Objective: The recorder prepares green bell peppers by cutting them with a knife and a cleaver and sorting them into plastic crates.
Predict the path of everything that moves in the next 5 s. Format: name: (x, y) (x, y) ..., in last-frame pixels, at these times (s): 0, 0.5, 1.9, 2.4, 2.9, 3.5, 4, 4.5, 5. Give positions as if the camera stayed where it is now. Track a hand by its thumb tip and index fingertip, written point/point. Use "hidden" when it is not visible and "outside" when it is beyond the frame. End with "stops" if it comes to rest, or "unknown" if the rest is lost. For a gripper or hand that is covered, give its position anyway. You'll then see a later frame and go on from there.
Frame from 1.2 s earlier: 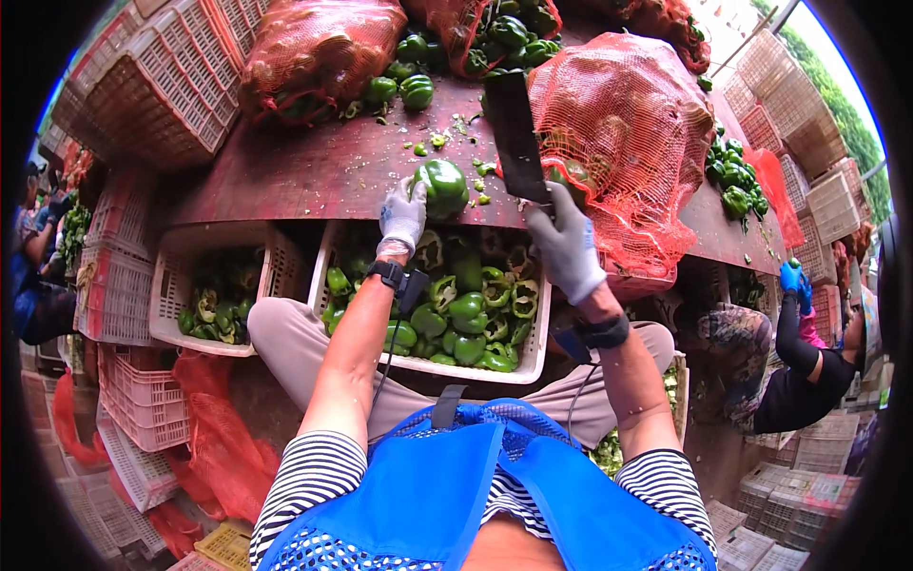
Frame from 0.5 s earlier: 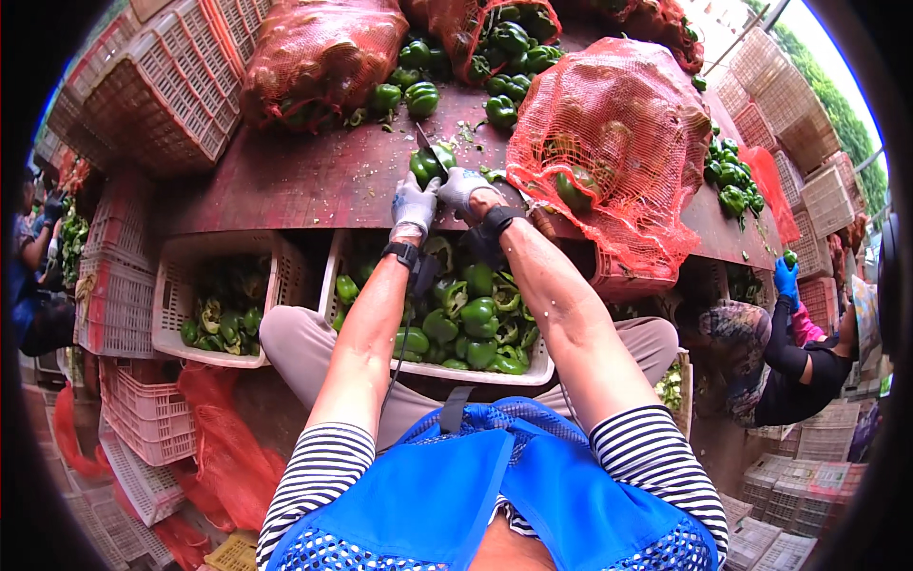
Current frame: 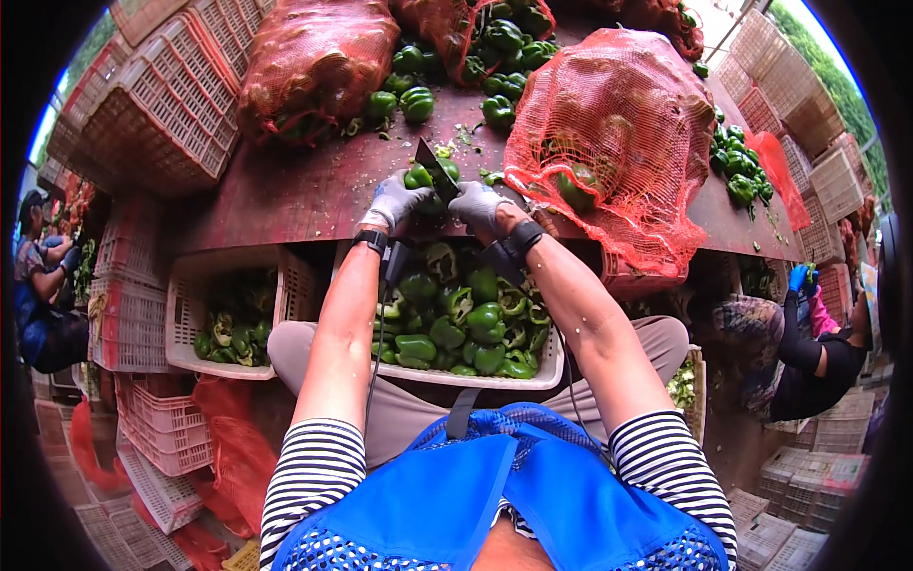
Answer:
dark steel cleaver: (437, 171) (440, 168) (595, 203) (442, 229) (454, 250) (480, 213) (559, 217) (521, 232) (517, 240)
green bell pepper: (429, 181) (411, 190) (443, 162) stops
green bell pepper: (578, 187) (578, 187) (513, 163) (434, 236) (425, 272) (365, 170) (388, 182) (395, 167) (366, 155)
pale pepper core: hidden hidden hidden hidden (429, 259) (450, 279) (450, 279) (454, 275) (378, 174)
left hand: (433, 190)/(419, 176) (407, 197)/(405, 185) (488, 153)/(495, 155) (427, 228)/(405, 225) (397, 256)/(409, 245) (319, 174)/(341, 156) (372, 199)/(338, 185) (452, 280)/(438, 267) (379, 169)/(355, 159)
right hand: (454, 206)/(454, 203) (454, 200)/(450, 193) (585, 266)/(595, 240) (471, 283)/(471, 260) (474, 296)/(466, 278) (494, 275)/(494, 248) (558, 267)/(556, 250) (535, 288)/(536, 262) (531, 295)/(532, 269)

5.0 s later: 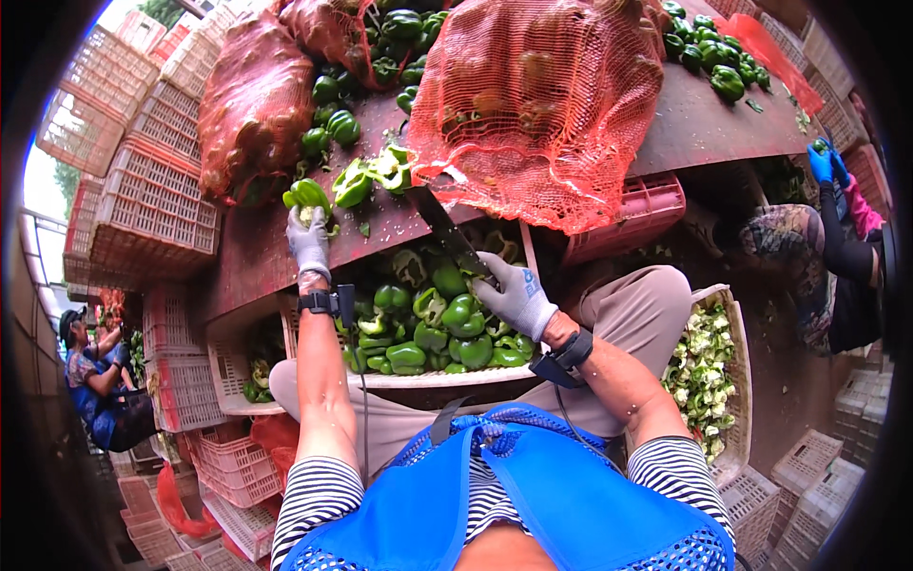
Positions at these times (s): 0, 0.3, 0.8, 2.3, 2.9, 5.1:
dark steel cleaver: (447, 231) (467, 209) (519, 192) (413, 256) (415, 269) (450, 229)
green bell pepper: hidden hidden hidden (408, 258) (363, 289) (337, 194)
left hand: (318, 207)/(299, 204) (441, 190)/(443, 185) (545, 134)/(523, 111) (385, 261)/(399, 247) (363, 280)/(360, 268) (371, 224)/(403, 200)
right hand: (477, 284)/(475, 256) (489, 276)/(493, 244) (519, 261)/(523, 233) (456, 295)/(449, 271) (449, 302)/(442, 282) (481, 281)/(473, 253)

